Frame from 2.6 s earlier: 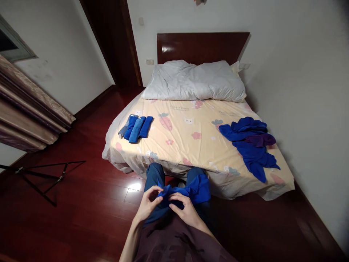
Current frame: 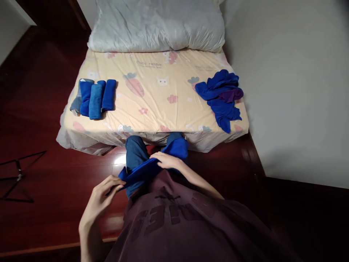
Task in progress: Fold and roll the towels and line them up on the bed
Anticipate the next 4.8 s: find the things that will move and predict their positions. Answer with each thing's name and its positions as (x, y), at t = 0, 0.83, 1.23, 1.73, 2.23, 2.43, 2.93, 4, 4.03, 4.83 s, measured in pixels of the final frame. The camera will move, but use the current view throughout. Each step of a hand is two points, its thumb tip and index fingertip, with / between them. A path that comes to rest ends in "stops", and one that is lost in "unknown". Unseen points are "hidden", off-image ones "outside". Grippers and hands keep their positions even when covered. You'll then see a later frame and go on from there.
blue towel: (152, 166) (145, 168) (145, 160) (152, 147) (159, 114) (165, 128) (171, 122) (159, 103) (159, 102) (163, 99)
right hand: (159, 162)/(149, 159) (201, 154)/(200, 154) (213, 153)/(212, 153) (224, 120)/(224, 119) (239, 112)/(239, 110) (244, 120)/(243, 118) (231, 97)/(234, 96) (204, 116)/(202, 116) (204, 116)/(203, 116) (182, 105)/(182, 98)

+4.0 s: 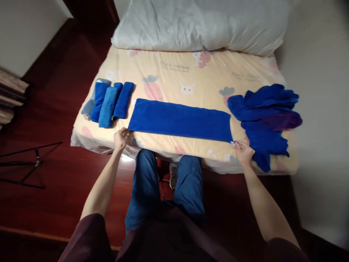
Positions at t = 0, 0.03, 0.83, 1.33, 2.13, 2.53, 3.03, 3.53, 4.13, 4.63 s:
left hand: (128, 133)/(130, 131) (128, 133)/(130, 131) (157, 124)/(156, 114) (167, 126)/(166, 117) (144, 127)/(140, 118) (142, 128)/(139, 119) (142, 127)/(139, 118) (189, 127)/(190, 121) (147, 110)/(146, 103) (153, 121)/(152, 113)
right hand: (236, 144)/(233, 142) (237, 144)/(234, 142) (211, 128)/(212, 118) (174, 127)/(174, 119) (220, 135)/(228, 129) (200, 134)/(208, 127) (185, 135)/(191, 127) stops

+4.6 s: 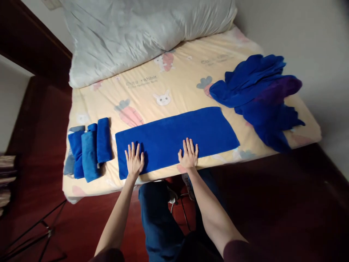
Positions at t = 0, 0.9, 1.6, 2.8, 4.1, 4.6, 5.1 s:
blue towel: (176, 138) (176, 138) (163, 144) (164, 144) (169, 141) stops
left hand: (142, 152)/(138, 143) (143, 158)/(136, 148) (143, 159)/(137, 148) (144, 158)/(138, 148) (143, 159)/(139, 148) (143, 156)/(139, 146) (129, 193)/(119, 186)
right hand: (181, 150)/(184, 140) (180, 132)/(176, 124) (213, 108)/(213, 108) (213, 110)/(208, 107) (219, 136)/(221, 126) (228, 135)/(232, 125) (234, 184)/(237, 169)

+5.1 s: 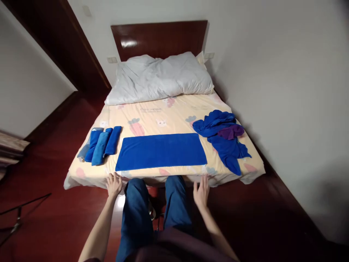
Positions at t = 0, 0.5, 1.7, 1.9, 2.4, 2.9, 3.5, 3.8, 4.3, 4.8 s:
blue towel: (161, 151) (161, 151) (161, 151) (161, 151) (162, 149) (163, 152) (163, 154) (163, 152) (160, 149) (160, 140)
left hand: (121, 176)/(115, 171) (153, 193)/(151, 185) (162, 166)/(163, 162) (162, 165)/(163, 160) (161, 166)/(162, 162) (162, 165)/(163, 163) (163, 167)/(163, 165) (162, 168)/(164, 165) (159, 163)/(162, 165) (132, 147)/(134, 153)
right hand: (195, 183)/(201, 176) (179, 206)/(178, 192) (180, 207)/(179, 194) (180, 206)/(179, 193) (179, 207)/(177, 193) (167, 140)/(165, 139) (161, 135)/(162, 135) (160, 133)/(160, 131) (161, 126)/(161, 125) (174, 111)/(178, 110)

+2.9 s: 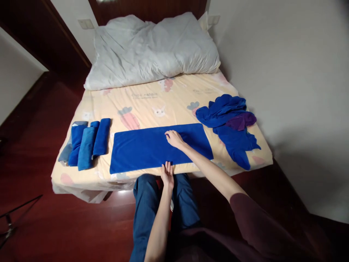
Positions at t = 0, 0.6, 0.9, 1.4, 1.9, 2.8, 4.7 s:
blue towel: (162, 147) (162, 148) (162, 146) (159, 144) (160, 141) (166, 154) (159, 145)
left hand: (163, 165)/(164, 162) (164, 166)/(164, 164) (164, 167)/(165, 164) (160, 166)/(163, 166) (124, 160)/(127, 165) (91, 141)/(90, 146) (138, 166)/(138, 167)
right hand: (167, 135)/(164, 134) (159, 128)/(160, 128) (158, 126)/(158, 123) (160, 118)/(159, 116) (180, 101)/(185, 99) (255, 165)/(252, 142) unknown

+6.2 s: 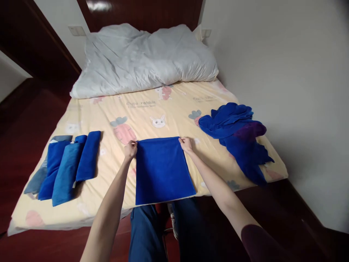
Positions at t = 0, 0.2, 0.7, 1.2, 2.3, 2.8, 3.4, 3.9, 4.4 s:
blue towel: (162, 169) (163, 168) (163, 168) (163, 167) (162, 160) (162, 160) (162, 160) (161, 161) (163, 170)
left hand: (137, 143)/(137, 144) (137, 141)/(137, 142) (142, 144)/(140, 144) (141, 143)/(141, 144) (150, 144)/(143, 137) (161, 171)/(157, 160) (144, 201)/(141, 188) (135, 200)/(134, 198) (134, 214)/(135, 210)
right hand: (178, 140)/(178, 143) (180, 138)/(179, 141) (176, 139)/(178, 139) (176, 137)/(178, 136) (170, 140)/(172, 132) (175, 163)/(176, 153) (190, 184)/(192, 174) (194, 188)/(193, 189) (194, 199)/(195, 200)

